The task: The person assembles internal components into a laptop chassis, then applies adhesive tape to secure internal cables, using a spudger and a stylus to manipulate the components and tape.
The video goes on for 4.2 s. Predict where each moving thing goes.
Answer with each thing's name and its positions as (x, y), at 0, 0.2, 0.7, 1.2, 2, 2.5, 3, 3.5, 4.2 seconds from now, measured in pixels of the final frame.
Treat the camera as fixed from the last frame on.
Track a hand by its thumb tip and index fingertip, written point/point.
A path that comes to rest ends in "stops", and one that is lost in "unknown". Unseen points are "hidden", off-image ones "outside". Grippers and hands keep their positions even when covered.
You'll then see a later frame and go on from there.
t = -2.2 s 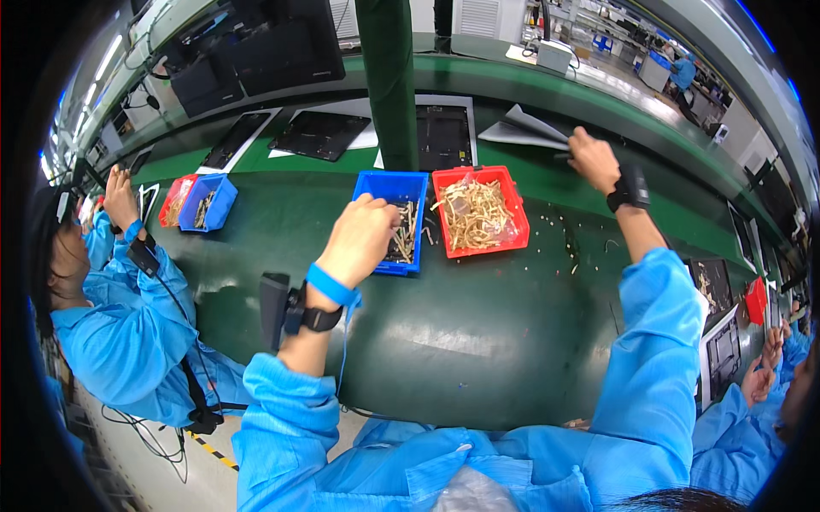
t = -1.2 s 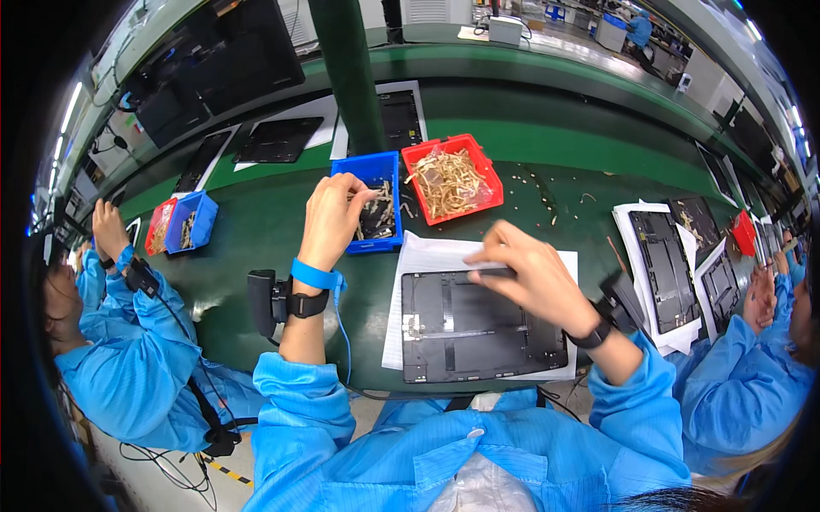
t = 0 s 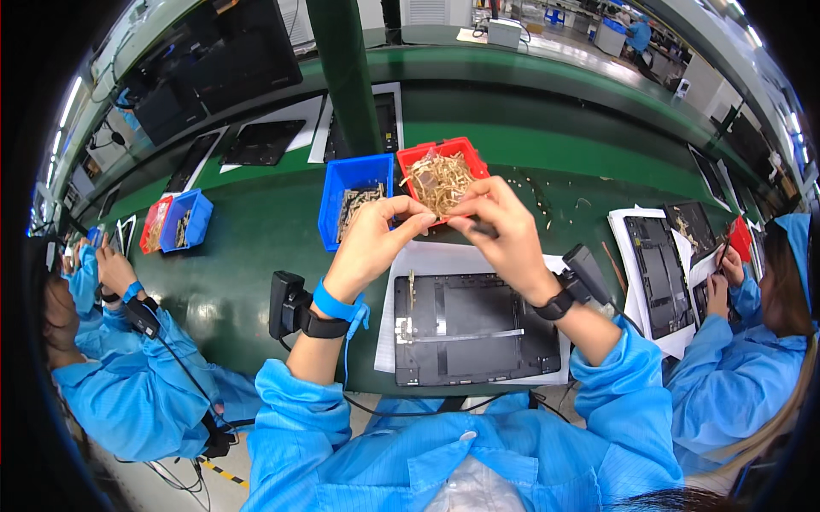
black tweezers: (479, 228) (499, 224) (498, 232) (511, 244) (490, 318) (495, 280) (484, 190) (495, 209) (478, 176)
thin adhesive-backed flex strip: (439, 219) (451, 233) (458, 246) (469, 250) (465, 249) (475, 240) (448, 213) (458, 214) (443, 212)
left hand: (431, 220)/(430, 223) (440, 235)/(435, 234) (450, 253)/(445, 248) (456, 260)/(459, 253) (463, 269)/(459, 267) (463, 257)/(463, 253) (438, 214)/(439, 220) (450, 223)/(448, 228) (439, 216)/(439, 220)
right hand: (452, 223)/(455, 214) (462, 238)/(462, 234) (465, 251)/(466, 248) (473, 260)/(474, 256) (483, 291)/(478, 275) (488, 261)/(480, 249) (477, 187)/(460, 159) (464, 226)/(464, 209) (466, 179)/(454, 153)

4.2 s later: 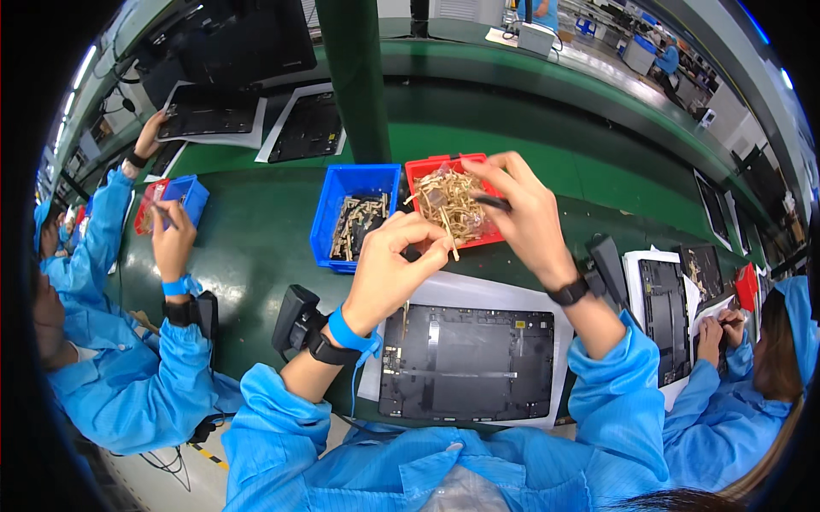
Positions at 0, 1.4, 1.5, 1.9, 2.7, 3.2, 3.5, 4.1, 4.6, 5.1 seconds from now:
black tweezers: (493, 202) (527, 299) (528, 300) (516, 313) (523, 318) (494, 182) (544, 193) (489, 387) (508, 379) (532, 359)
thin adhesive-backed flex strip: (450, 239) (474, 269) (475, 269) (478, 282) (478, 355) (441, 298) (450, 321) (448, 333) (463, 330) (477, 325)
left hand: (444, 244)/(443, 246) (461, 270)/(463, 267) (460, 272)/(460, 268) (465, 285)/(461, 277) (476, 330)/(477, 332) (415, 296)/(417, 299) (426, 322)/(424, 318) (438, 337)/(435, 333) (401, 309)/(401, 309) (407, 314)/(408, 291)
right hand: (479, 203)/(470, 173) (485, 281)/(491, 271) (485, 281)/(491, 271) (478, 292)/(487, 281) (485, 343)/(486, 323) (482, 186)/(492, 182) (514, 194)/(522, 183) (477, 388)/(476, 373) (484, 377)/(489, 365) (500, 355)/(517, 345)

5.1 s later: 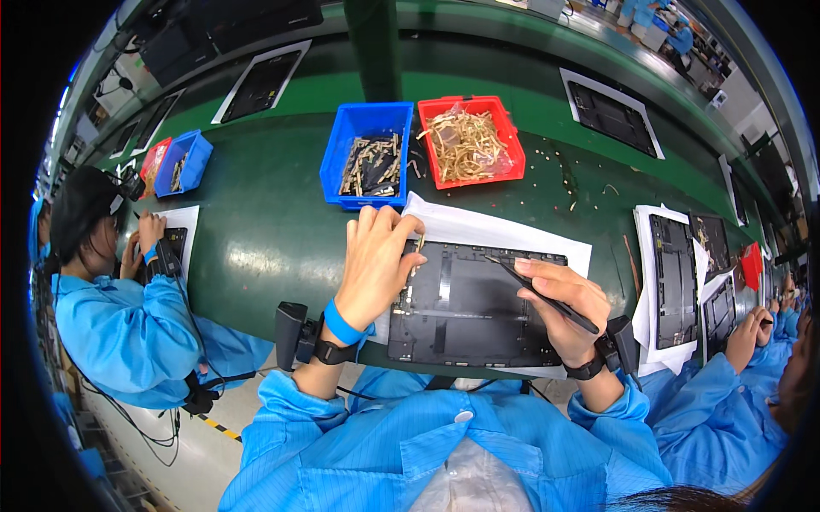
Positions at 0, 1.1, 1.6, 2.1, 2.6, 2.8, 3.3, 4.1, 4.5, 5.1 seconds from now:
black tweezers: (548, 298) (486, 244) (484, 243) (477, 252) (501, 244) (498, 243) (502, 236) (504, 243) (515, 245) (511, 250)
thin adhesive-backed flex strip: (492, 260) (436, 246) (435, 246) (436, 246) (445, 246) (445, 247) (447, 246) (452, 246) stops
left hand: (418, 256)/(419, 231) (414, 283)/(418, 259) (417, 282)/(421, 257) (419, 277)/(431, 251) (418, 278)/(437, 253) (418, 278)/(437, 252) (417, 279)/(437, 252) (421, 278)/(449, 253) (421, 280)/(446, 252) (427, 278)/(454, 254)
right hand: (515, 294)/(533, 281) (457, 250)/(460, 243) (457, 250)/(461, 242) (454, 257)/(457, 244) (476, 255)/(480, 243) (474, 252)/(475, 240) (474, 241)/(477, 237) (479, 251)/(483, 238) (487, 252)/(493, 242) (487, 253)/(490, 243)

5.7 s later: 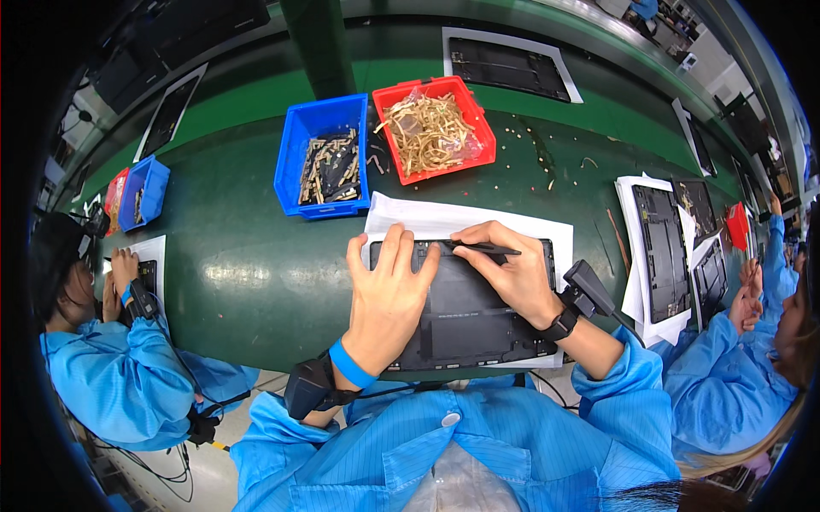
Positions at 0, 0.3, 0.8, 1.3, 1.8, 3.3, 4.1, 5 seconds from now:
black tweezers: (484, 247) (481, 267) (466, 268) (465, 272) (487, 258) (475, 282) (462, 261) (467, 243)
left hand: (412, 278)/(432, 248) (402, 268)/(427, 243) (440, 244)/(450, 237) (439, 245)/(443, 240) (400, 177)/(406, 162) (412, 227)/(409, 219) (402, 273)/(419, 245) (404, 245)/(404, 238)
right hand: (461, 253)/(463, 239) (464, 267)/(469, 257) (460, 296)/(461, 288) (459, 296)/(461, 290) (466, 258)/(472, 249) (482, 280)/(467, 254) (462, 258)/(456, 243) (472, 242)/(471, 229)

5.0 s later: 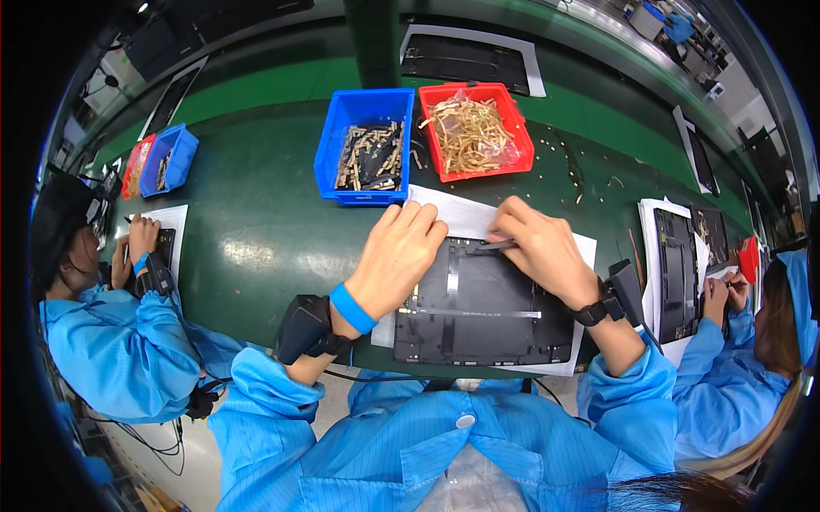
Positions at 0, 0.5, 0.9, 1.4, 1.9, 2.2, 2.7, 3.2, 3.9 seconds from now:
black laptop chassis: (484, 303) (496, 295) (508, 314) (608, 63) (563, 84) (542, 66) stops
white protective sheet: (487, 285) (499, 286) (518, 314) (614, 72) (565, 87) (546, 66) stops
black laptop chassis: (464, 61) (464, 61) (464, 61) (464, 61) (464, 61) (464, 61) (420, 53) (414, 55) outside
white protective sheet: (470, 58) (470, 58) (470, 58) (470, 58) (470, 58) (470, 58) (424, 47) (418, 49) (498, 9)
black tweezers: (493, 246) (549, 242) (558, 254) (662, 100) (559, 62) (529, 60) (478, 59) (473, 49) (566, 45)
left hand: (433, 242)/(434, 234) (448, 226)/(450, 210) (451, 232)/(457, 220) (409, 259)/(421, 248) (310, 170)/(310, 155) (329, 149)/(327, 137) (375, 159)/(372, 152) (378, 153)/(377, 144) (385, 143)/(374, 142)
right hand: (499, 245)/(499, 233) (551, 248)/(561, 235) (544, 273)/(550, 251) (637, 86)/(638, 80) (564, 73)/(572, 67) (483, 93)/(480, 86) (464, 76)/(484, 65) (466, 73)/(470, 72) (555, 33)/(561, 41)

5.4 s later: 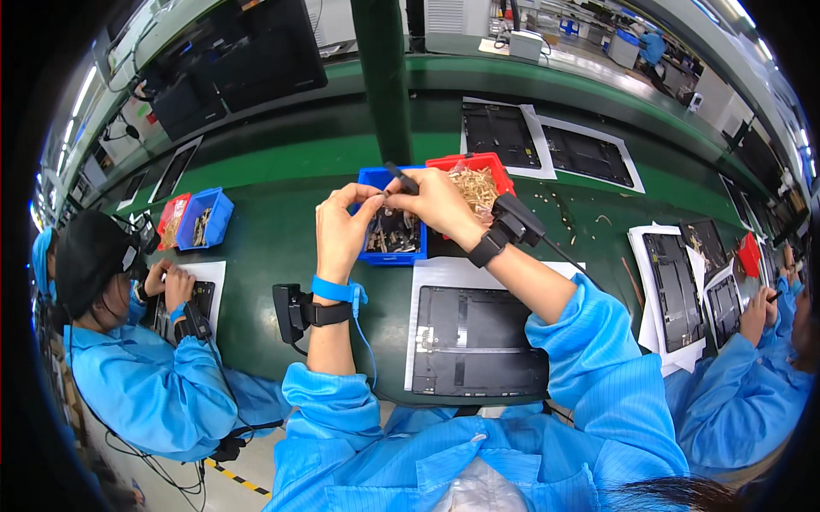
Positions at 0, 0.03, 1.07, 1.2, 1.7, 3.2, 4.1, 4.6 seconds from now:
black tweezers: (402, 178) (406, 174) (397, 167) (397, 163) (432, 183) (517, 286) (533, 322) (515, 350)
thin adhesive-backed flex strip: (386, 196) (386, 197) (377, 195) (377, 198) (403, 214) (493, 291) (499, 282) (491, 283)
left hand: (379, 198)/(375, 194) (379, 197)/(373, 194) (368, 197)/(364, 189) (365, 195)/(360, 190) (392, 215)/(395, 210) (479, 301)/(481, 293) (478, 286)/(488, 288) (497, 299)/(490, 301)
right hand: (387, 204)/(389, 194) (388, 201)/(390, 193) (378, 190)/(381, 195) (378, 185)/(381, 191) (410, 201)/(415, 194) (500, 299)/(505, 280) (514, 307)/(519, 295) (516, 322)/(514, 309)

